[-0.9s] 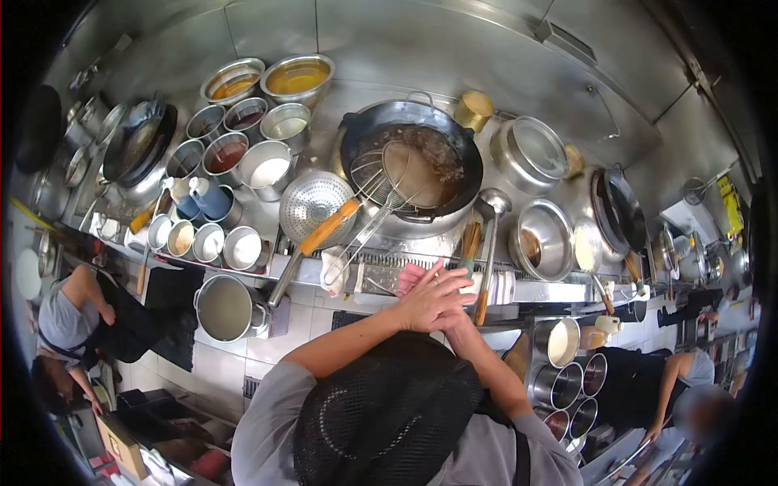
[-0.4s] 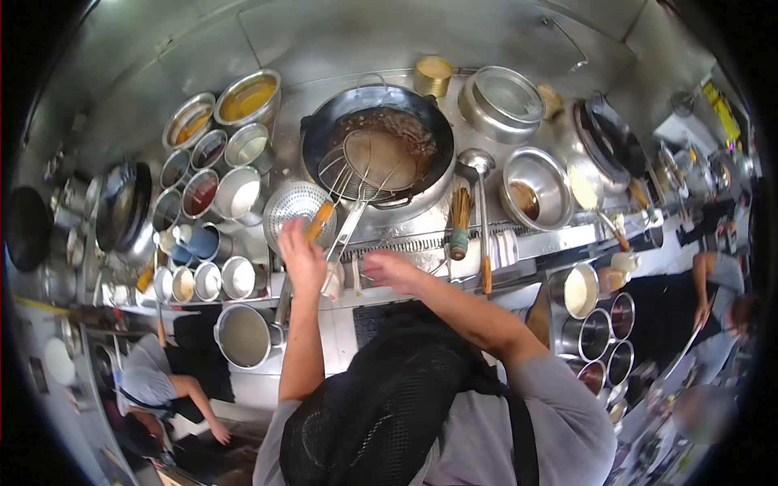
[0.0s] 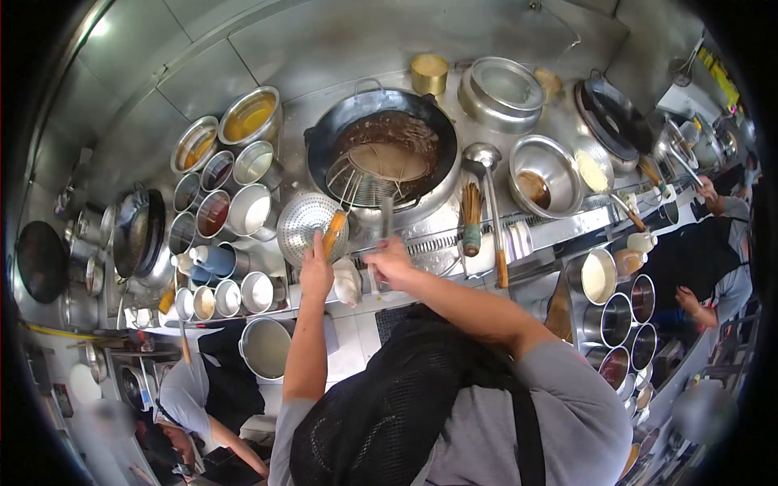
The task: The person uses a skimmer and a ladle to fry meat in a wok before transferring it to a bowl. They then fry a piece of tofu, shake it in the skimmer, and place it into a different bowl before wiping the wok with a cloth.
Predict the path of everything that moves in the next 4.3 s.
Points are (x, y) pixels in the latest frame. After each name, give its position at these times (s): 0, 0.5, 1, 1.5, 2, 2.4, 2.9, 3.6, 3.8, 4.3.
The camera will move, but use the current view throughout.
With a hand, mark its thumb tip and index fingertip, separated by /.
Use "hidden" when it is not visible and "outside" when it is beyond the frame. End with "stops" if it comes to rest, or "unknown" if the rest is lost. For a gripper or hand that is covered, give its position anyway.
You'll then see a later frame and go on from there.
wire skimmer with wooden handle: (353, 188) (360, 166) (380, 139) (389, 137) (430, 139) (443, 136) (413, 138) (462, 168) (526, 247) outside
fine mesh strainer with metal handle: (388, 168) (427, 138) (431, 151) (443, 121) (464, 90) (556, 169) (551, 178) stops
golden fried piece of food: hidden (384, 159) (412, 155) (433, 129) (434, 133) (442, 132) (428, 137) (483, 188) (543, 280) outside
left hand: (326, 261)/(315, 229) (353, 251)/(347, 227) (394, 242)/(387, 227) (422, 222)/(417, 219) (449, 205)/(453, 203) (456, 207)/(460, 208) (411, 198)/(420, 202) (385, 234)/(392, 240) (425, 286)/(427, 289) outside
right hand: (365, 249)/(373, 245) (465, 226)/(463, 223) (468, 210)/(467, 211) (491, 200)/(493, 205) (523, 207)/(519, 192) (559, 246)/(555, 248) (559, 253)/(549, 255) (540, 385)/(541, 384) (524, 417)/(526, 415) outside

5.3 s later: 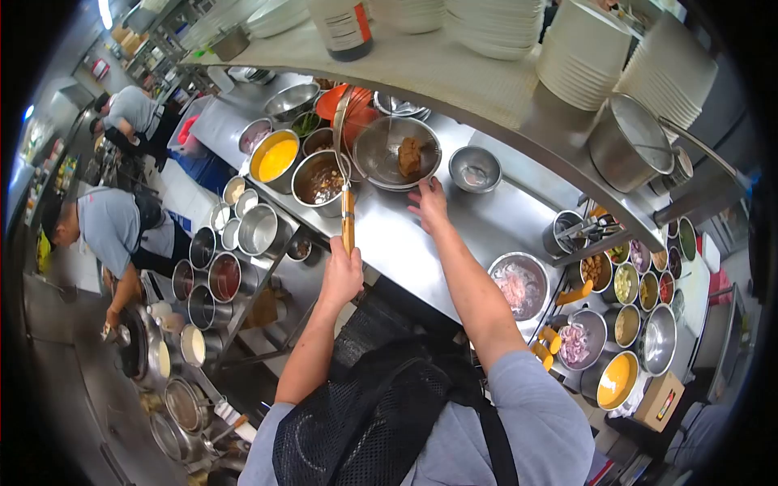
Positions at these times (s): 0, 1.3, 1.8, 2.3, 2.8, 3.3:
wire skimmer with wooden handle: (344, 148) (213, 470) (203, 447) (191, 407) stops
fine mesh strainer with metal handle: (185, 406) (185, 406) (162, 402) (180, 400) (179, 409) (179, 409)
steel ladle with wooden grip: (222, 434) (222, 434) (222, 434) (222, 434) (223, 433) (208, 443)
left hand: (356, 247)/(346, 245) (253, 473)/(256, 472) (226, 455)/(230, 454) (224, 449)/(226, 449) outside outside
right hand: (420, 173)/(430, 173) (225, 393)/(218, 380) (206, 409)/(207, 404) (208, 394)/(201, 383) (240, 427)/(224, 426) (222, 447)/(209, 444)

